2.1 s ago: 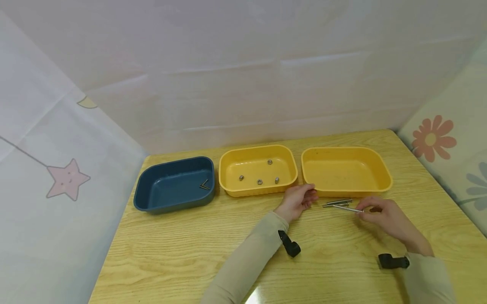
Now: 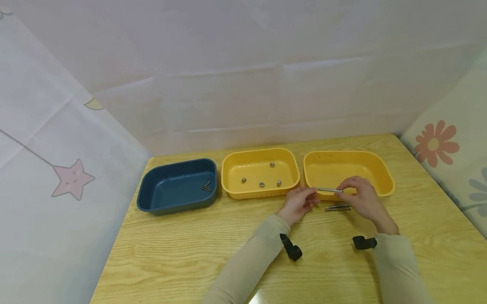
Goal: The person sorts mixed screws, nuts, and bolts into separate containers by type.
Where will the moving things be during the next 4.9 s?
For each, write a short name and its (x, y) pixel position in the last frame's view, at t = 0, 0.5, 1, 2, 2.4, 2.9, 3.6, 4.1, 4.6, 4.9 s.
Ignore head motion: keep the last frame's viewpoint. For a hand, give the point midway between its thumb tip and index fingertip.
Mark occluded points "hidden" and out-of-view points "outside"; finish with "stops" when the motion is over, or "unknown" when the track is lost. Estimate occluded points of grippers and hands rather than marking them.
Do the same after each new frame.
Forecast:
long silver bolt: (330, 190) (330, 191) (336, 180) (323, 166) stops
right hand: (331, 193) (330, 193) (331, 190) (350, 190) (359, 198) (350, 210) (341, 210) (340, 211) (342, 216) (342, 217)

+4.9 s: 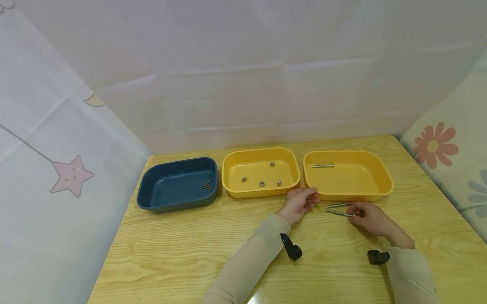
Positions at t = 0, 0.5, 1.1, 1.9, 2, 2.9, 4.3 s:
long silver bolt: (339, 214) (339, 217) (338, 222) (338, 217) (339, 215) (340, 199) (357, 189)
right hand: (342, 217) (342, 220) (342, 224) (343, 217) (343, 216) (343, 204) (359, 194)

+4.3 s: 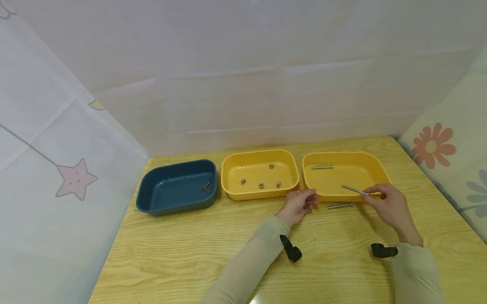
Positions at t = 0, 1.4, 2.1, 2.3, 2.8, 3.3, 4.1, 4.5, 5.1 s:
long silver bolt: (355, 190) hidden (373, 192) (327, 174) stops
right hand: (358, 195) (360, 190) (373, 189) (374, 189) (373, 188) (371, 190) (349, 209) (342, 208) (341, 207)

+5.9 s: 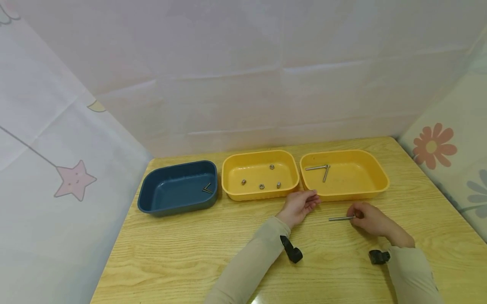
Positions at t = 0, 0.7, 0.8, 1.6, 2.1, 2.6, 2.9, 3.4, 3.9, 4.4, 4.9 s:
long silver bolt: (342, 219) (341, 223) (341, 225) (340, 223) (341, 218) (342, 210) (343, 202) (344, 197) (346, 192) stops
right hand: (342, 219) (342, 226) (342, 226) (342, 224) (344, 218) (346, 213) (348, 208) (349, 202) (347, 197) stops

